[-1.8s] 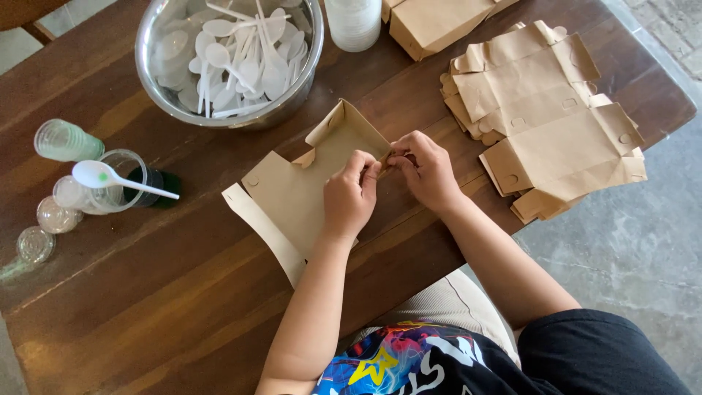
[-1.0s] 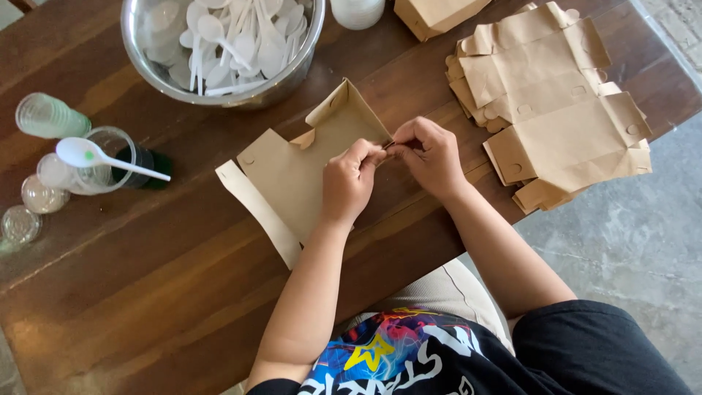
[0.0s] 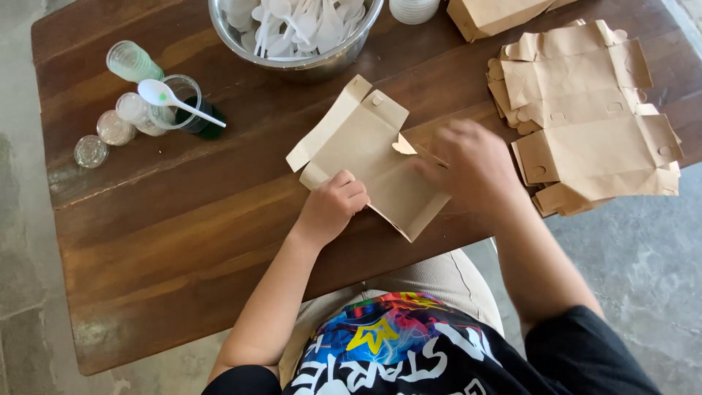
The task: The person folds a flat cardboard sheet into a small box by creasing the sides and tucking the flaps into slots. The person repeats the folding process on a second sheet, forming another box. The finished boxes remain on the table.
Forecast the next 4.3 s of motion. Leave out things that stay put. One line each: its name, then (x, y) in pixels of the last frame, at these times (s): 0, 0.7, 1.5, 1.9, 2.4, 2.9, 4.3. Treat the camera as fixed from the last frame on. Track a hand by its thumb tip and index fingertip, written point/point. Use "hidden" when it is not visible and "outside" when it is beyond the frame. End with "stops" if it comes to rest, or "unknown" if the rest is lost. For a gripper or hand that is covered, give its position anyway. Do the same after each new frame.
brown cardboard box blank: (367, 162) (387, 153) (401, 142) (397, 120) (392, 121) (382, 143) (353, 135)
left hand: (359, 193)/(354, 208) (364, 196)/(357, 192) (392, 248)/(343, 179) (368, 192)/(350, 156) (353, 182)/(340, 183) (334, 192)/(325, 191) (384, 199)/(370, 188)
right hand: (418, 161)/(438, 152) (441, 151)/(431, 146) (438, 170)/(431, 174) (413, 162)/(407, 169) (406, 179)/(409, 136) (440, 152)/(462, 105) (364, 191)/(396, 105)

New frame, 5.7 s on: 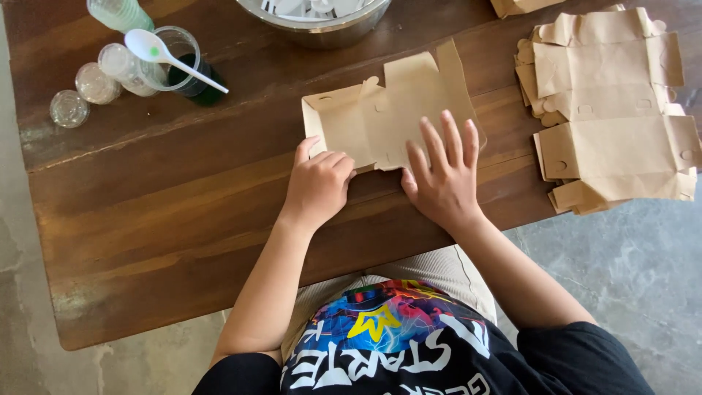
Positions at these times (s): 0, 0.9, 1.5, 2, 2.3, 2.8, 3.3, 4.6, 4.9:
brown cardboard box blank: (389, 115) (376, 113) (377, 107) (385, 115) (383, 119) (383, 117) (387, 118) (420, 98) (421, 96)
left hand: (354, 171)/(348, 172) (361, 170)/(356, 172) (368, 149)/(361, 153) (359, 144)/(358, 154) (361, 142)/(361, 152) (364, 144)/(364, 151) (365, 142)/(365, 151) (412, 128)/(415, 135) (415, 131)/(417, 138)
right hand: (405, 162)/(411, 143) (398, 161)/(388, 124) (385, 156)/(385, 149) (383, 150)/(387, 154) (384, 151)/(384, 157) (389, 143)/(387, 153) (387, 180)/(392, 175) (430, 135)/(436, 119) (431, 133)/(433, 117)

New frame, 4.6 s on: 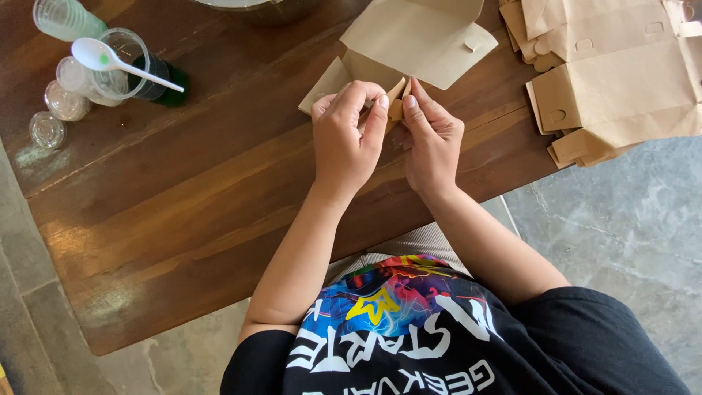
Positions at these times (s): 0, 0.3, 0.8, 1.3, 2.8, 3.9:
left hand: (382, 97)/(386, 104) (386, 100)/(389, 107) (392, 102)/(394, 108) (392, 102)/(396, 109) (379, 102)/(378, 110) (374, 142)/(380, 114)
right hand: (409, 100)/(414, 81) (410, 97)/(411, 79) (407, 102)/(411, 84) (410, 110)/(416, 87) (391, 123)/(402, 90) (398, 110)/(395, 113)

